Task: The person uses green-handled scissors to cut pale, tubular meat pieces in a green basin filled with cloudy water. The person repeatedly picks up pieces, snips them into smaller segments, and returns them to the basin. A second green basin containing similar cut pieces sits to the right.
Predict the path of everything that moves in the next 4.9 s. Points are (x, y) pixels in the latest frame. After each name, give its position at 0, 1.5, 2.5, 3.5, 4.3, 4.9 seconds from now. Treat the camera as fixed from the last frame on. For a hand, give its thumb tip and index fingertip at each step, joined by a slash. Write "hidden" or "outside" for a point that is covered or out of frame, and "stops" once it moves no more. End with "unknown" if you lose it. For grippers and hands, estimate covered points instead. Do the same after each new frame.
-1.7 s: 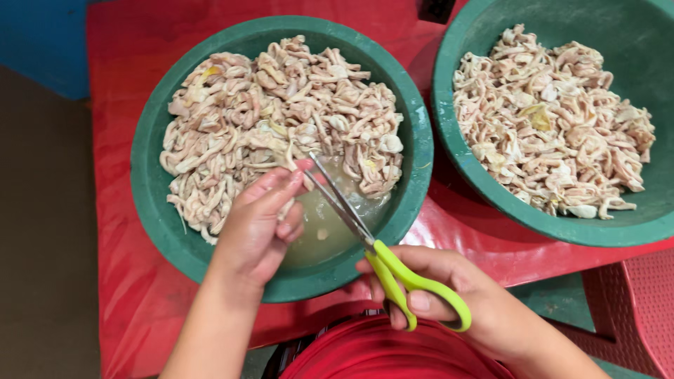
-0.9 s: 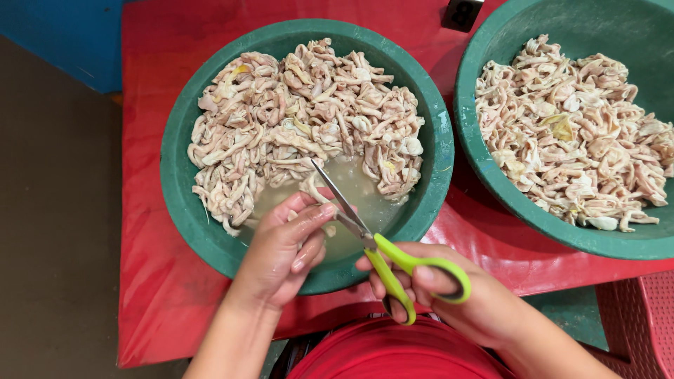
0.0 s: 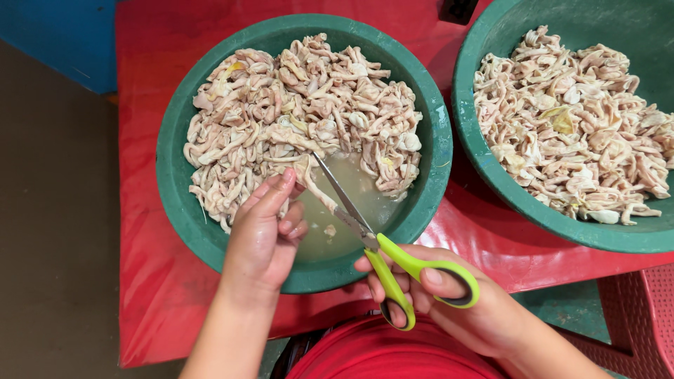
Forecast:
green-handled scissors: (374, 242) (395, 211) (378, 210) (371, 248) (362, 256) (361, 257)
handful of pale tubular meat pieces: (311, 186) (294, 194) (257, 217) (300, 175) (298, 182) (286, 183)
left hand: (286, 175)/(292, 180) (293, 206)/(295, 191) (269, 168)/(259, 149) (297, 181)/(312, 180) (286, 180)/(301, 178) (279, 175)/(288, 179)
right hand: (433, 276)/(362, 267) (411, 251)/(384, 227) (381, 251)/(367, 222) (399, 301)/(367, 266) (388, 310)/(358, 272) (393, 317)/(353, 278)

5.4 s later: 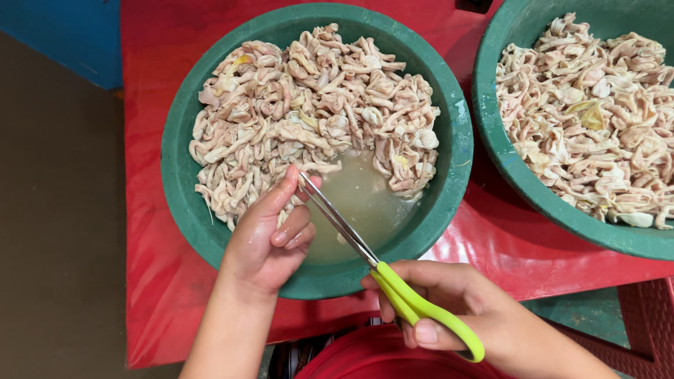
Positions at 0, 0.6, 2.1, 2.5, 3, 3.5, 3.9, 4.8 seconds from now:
green-handled scissors: (378, 267) (374, 266) (380, 272) (370, 245) (368, 244) (377, 246) (375, 240) (377, 256)
handful of pale tubular meat pieces: (299, 184) (292, 202) (299, 185) (308, 179) (304, 184) (312, 198) (320, 201) (322, 196)
left hand: (285, 172)/(305, 181) (296, 185)/(310, 186) (288, 184)/(303, 186) (314, 188)/(323, 177) (292, 184)/(307, 182) (296, 183)/(312, 181) (316, 191)/(329, 192) (321, 197)/(324, 203)
right hand: (413, 339)/(370, 293) (407, 327)/(366, 280) (421, 328)/(368, 290) (418, 288)/(355, 262) (423, 278)/(352, 267) (440, 277)/(365, 275) (421, 275)/(370, 260) (401, 318)/(367, 271)

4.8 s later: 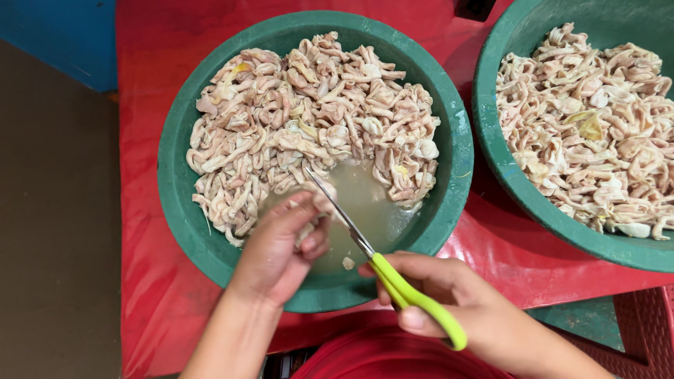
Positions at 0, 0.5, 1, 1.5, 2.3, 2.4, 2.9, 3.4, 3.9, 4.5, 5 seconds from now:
green-handled scissors: (376, 260) (368, 250) (375, 251) (375, 238) (378, 243) (381, 251) (368, 249) (408, 215) stops
handful of pale tubular meat pieces: (321, 200) (321, 192) (321, 207) (329, 217) (328, 215) (321, 211) (330, 216) (300, 203) (304, 211) (274, 199) (286, 195)
left hand: (319, 201)/(323, 207) (292, 176)/(317, 194) (314, 198)/(326, 191) (335, 205)/(339, 212) (322, 201)/(333, 195) (315, 193)/(329, 192) (326, 200)/(335, 200) (315, 198)/(304, 203) (312, 178)/(329, 185) (288, 211)/(280, 195) (271, 226)/(275, 231)
right hand: (401, 323)/(366, 276) (383, 306)/(355, 266) (409, 287)/(369, 276) (406, 267)/(363, 262) (417, 275)/(369, 265) (421, 287)/(373, 273) (397, 285)/(353, 272) (417, 254)/(391, 231) (426, 255)/(399, 230) (436, 252)/(398, 230) (432, 257)/(395, 232)

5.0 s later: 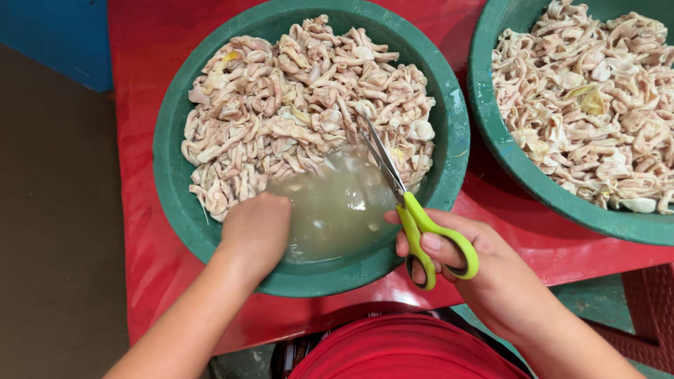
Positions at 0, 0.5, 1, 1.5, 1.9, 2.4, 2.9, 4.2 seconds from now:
green-handled scissors: (405, 201) (371, 249) (371, 248) (378, 239) (380, 259) (370, 254) (380, 227) (406, 212)
handful of pale tubular meat pieces: (284, 188) (297, 184) (298, 189) (308, 199) (274, 202) (290, 201) (317, 216) (305, 206)
left hand: (272, 220)/(276, 224) (295, 184)/(300, 174) (290, 179)/(308, 184) (313, 215)/(323, 212) (281, 182)/(291, 168) (297, 179)/(301, 167) (314, 185)/(336, 173) (292, 177)/(314, 181)
right hand: (427, 243)/(392, 220) (383, 304)/(360, 267) (389, 303)/(356, 269) (392, 296)/(365, 246) (419, 317)/(370, 284) (409, 306)/(360, 279) (441, 239)/(365, 251) (486, 206)/(398, 231)

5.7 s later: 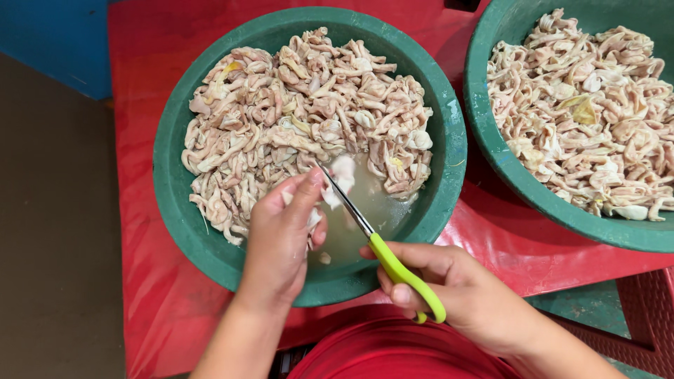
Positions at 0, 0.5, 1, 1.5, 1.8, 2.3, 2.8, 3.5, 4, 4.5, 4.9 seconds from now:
green-handled scissors: (375, 240) (395, 217) (414, 206) (423, 201) (419, 203) (415, 211) (399, 254) (387, 266) (390, 255) (399, 240) (377, 265)
handful of pale tubular meat pieces: (322, 205) (336, 216) (348, 227) (280, 195) (280, 218) (315, 240) (289, 218) (279, 227) (293, 223) (299, 231) (284, 227)
left hand: (316, 177)/(332, 180) (342, 213)/(348, 213) (357, 237)/(352, 230) (279, 160)/(288, 165) (310, 187)/(301, 185) (324, 250)/(321, 246) (310, 197)/(309, 201) (292, 185)/(303, 201) (317, 204)/(322, 178) (318, 206)/(332, 210) (293, 183)/(313, 185)
right hand: (392, 295)/(360, 258) (417, 262)/(383, 237) (440, 241)/(400, 225) (449, 238)/(408, 220) (446, 243)/(406, 222) (437, 250)/(400, 229) (414, 307)/(394, 272) (408, 334)/(377, 276) (431, 322)/(386, 275) (429, 293)/(389, 262) (412, 317)/(367, 287)

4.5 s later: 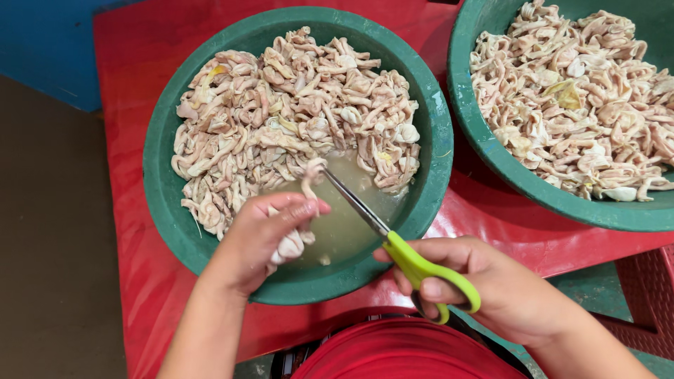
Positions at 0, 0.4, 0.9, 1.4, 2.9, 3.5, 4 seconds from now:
green-handled scissors: (392, 239) (370, 265) (367, 269) (367, 239) (389, 239) (370, 234) (369, 255)
handful of pale tubular meat pieces: (293, 234) (278, 230) (281, 229) (303, 235) (301, 211) (328, 231) (305, 214)
left hand: (311, 207)/(325, 211) (285, 186)/(305, 187) (281, 183)/(293, 187) (300, 193)/(325, 197) (291, 176)/(303, 170) (329, 201)/(340, 203) (295, 182)/(308, 184)
right hand: (422, 291)/(383, 261) (405, 317)/(362, 287) (392, 332)/(363, 290) (423, 269)/(356, 263) (461, 252)/(375, 267) (402, 280)/(361, 262) (387, 321)/(358, 270)

